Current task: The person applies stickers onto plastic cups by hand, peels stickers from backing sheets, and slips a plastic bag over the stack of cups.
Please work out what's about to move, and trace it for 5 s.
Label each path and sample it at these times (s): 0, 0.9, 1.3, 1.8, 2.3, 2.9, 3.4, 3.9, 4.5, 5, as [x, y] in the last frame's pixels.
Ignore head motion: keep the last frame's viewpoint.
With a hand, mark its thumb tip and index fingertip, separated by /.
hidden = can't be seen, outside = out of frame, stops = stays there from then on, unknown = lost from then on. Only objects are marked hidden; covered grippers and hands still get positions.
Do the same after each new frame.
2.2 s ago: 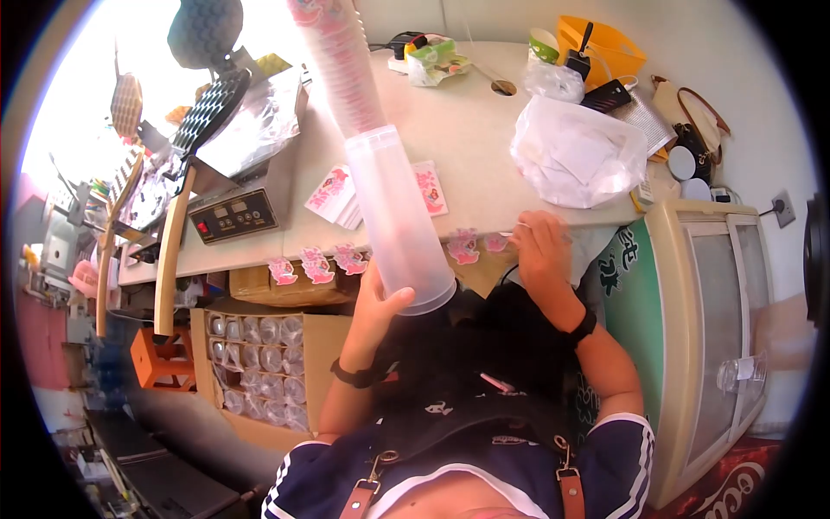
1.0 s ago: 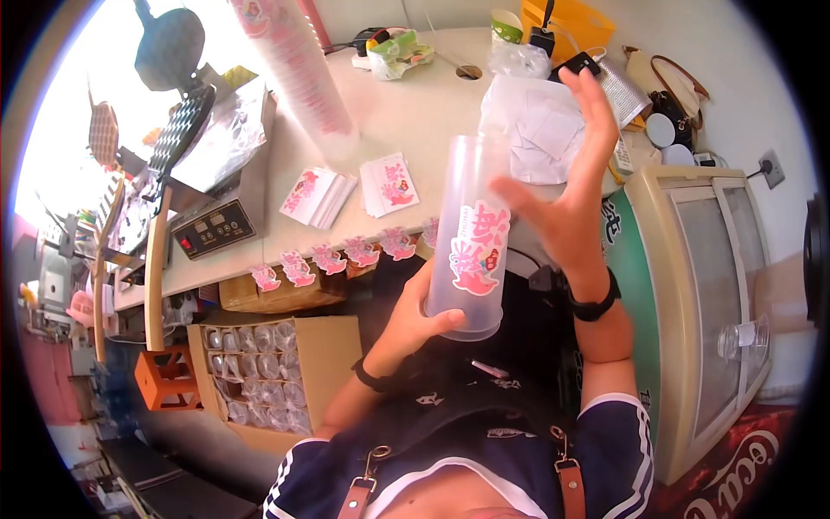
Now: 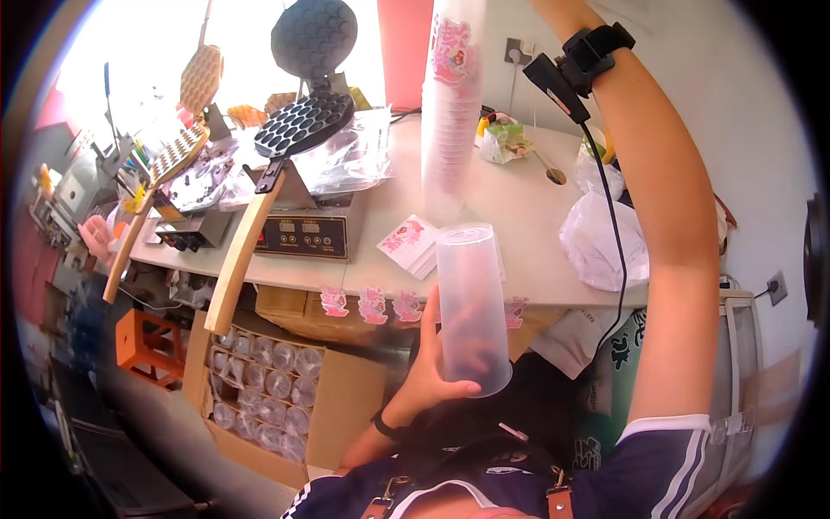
translucent plastic cup: [536, 184] [467, 11] [468, 36] hidden hidden hidden hidden hidden hidden hidden
translucent plastic cup: hidden [460, 297] [464, 296] [425, 289] [465, 292] [531, 312] [545, 316] [528, 290] hidden hidden
pink cartoon sticker: [540, 186] outside [469, 28] hidden hidden hidden hidden hidden hidden hidden
pink cartoon sticker: [515, 313] [515, 313] [515, 313] [515, 313] [515, 321] [554, 315] [557, 325] [535, 306] hidden hidden

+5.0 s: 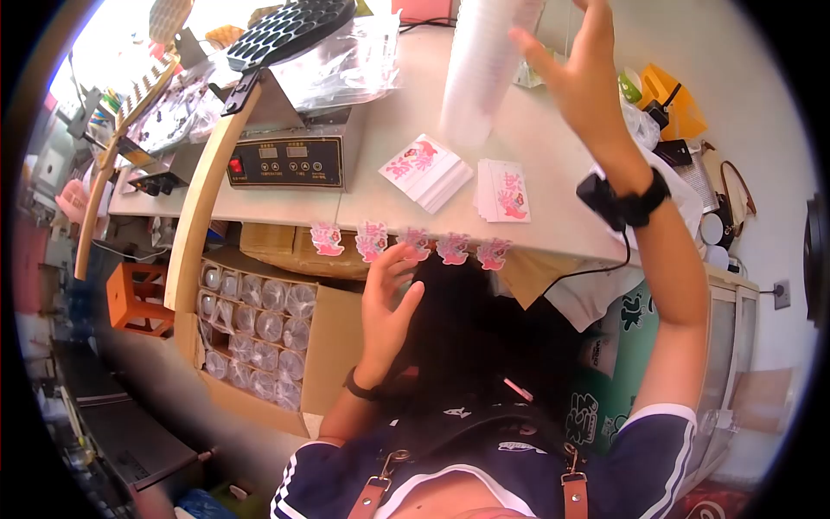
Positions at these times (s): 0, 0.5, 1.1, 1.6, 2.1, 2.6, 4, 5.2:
tall stack of stickered plastic cups: [485, 54] [485, 54] [485, 54] [485, 54] [485, 54] [485, 54] [531, 17] [718, 132]
long clear plastic bag: [642, 127] [642, 127] [642, 128] [634, 82] [661, 60] [643, 165] [631, 135] [574, 42]
left hand: [422, 286]/[401, 243] [468, 293]/[468, 269] [505, 307]/[509, 287] [543, 222]/[550, 182] [718, 175]/[695, 138] [728, 157]/[728, 195] [582, 5]/outside unknown
right hand: [532, 17]/outside [577, 247]/[582, 226] [661, 156]/[666, 150] [683, 78]/[679, 81] [759, 108]/[751, 106] [651, 240]/[674, 145] unknown

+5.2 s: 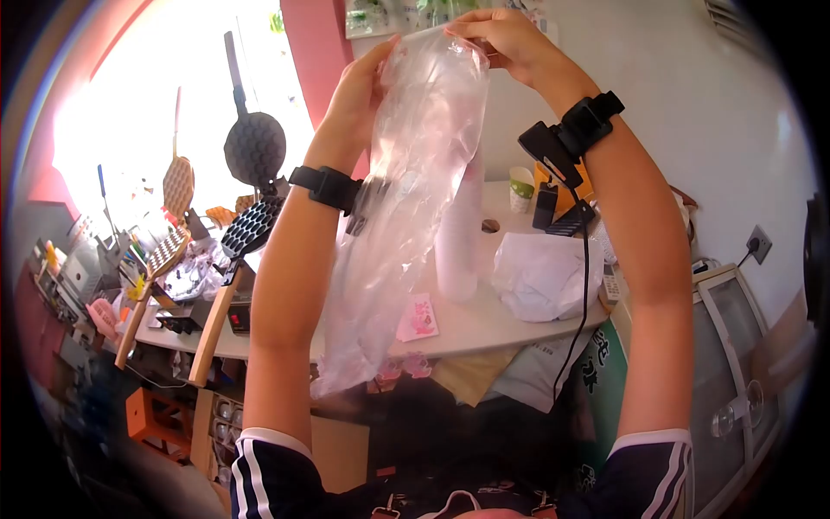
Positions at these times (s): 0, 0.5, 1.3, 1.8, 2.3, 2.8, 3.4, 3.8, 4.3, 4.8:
long clear plastic bag: [402, 195] [415, 209] [385, 150] [402, 138] [410, 135] [409, 144] [415, 159] [425, 168] [420, 171] [430, 189]
left hand: [393, 44]/[411, 51] [432, 82]/[441, 92] [429, 179]/[433, 188] [431, 186]/[433, 196] [427, 193]/[430, 208] [439, 224]/[445, 231] [444, 231]/[449, 234] [403, 200]/[428, 201] [421, 181]/[421, 196] [427, 198]/[420, 209]
right hand: [449, 26]/[442, 28] [467, 72]/[465, 75] [483, 142]/[472, 144] [471, 168]/[470, 168] [484, 183]/[484, 180] [502, 206]/[499, 207] [496, 210]/[494, 214] [510, 199]/[504, 198] [498, 184]/[497, 180] [489, 202]/[488, 188]

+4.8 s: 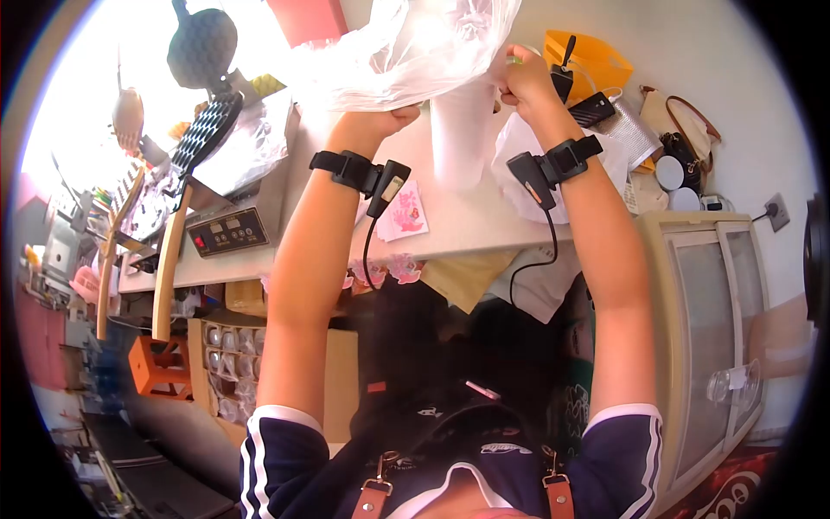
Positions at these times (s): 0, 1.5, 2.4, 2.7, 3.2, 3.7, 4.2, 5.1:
long clear plastic bag: [415, 54] [487, 52] [472, 63] [461, 76] [460, 86] [462, 93] [462, 92] [461, 110]
left hand: [410, 66]/[402, 78] [397, 60]/[398, 67] [418, 62]/[417, 65] [419, 85]/[418, 83] [422, 103]/[415, 86] [425, 97]/[422, 85] [424, 99]/[420, 83] [424, 125]/[419, 119]
right hand: [493, 73]/[491, 57] [512, 73]/[505, 69] [497, 58]/[493, 56] [494, 73]/[494, 64] [504, 84]/[500, 78] [492, 99]/[485, 87] [486, 85]/[481, 92] [484, 111]/[478, 116]

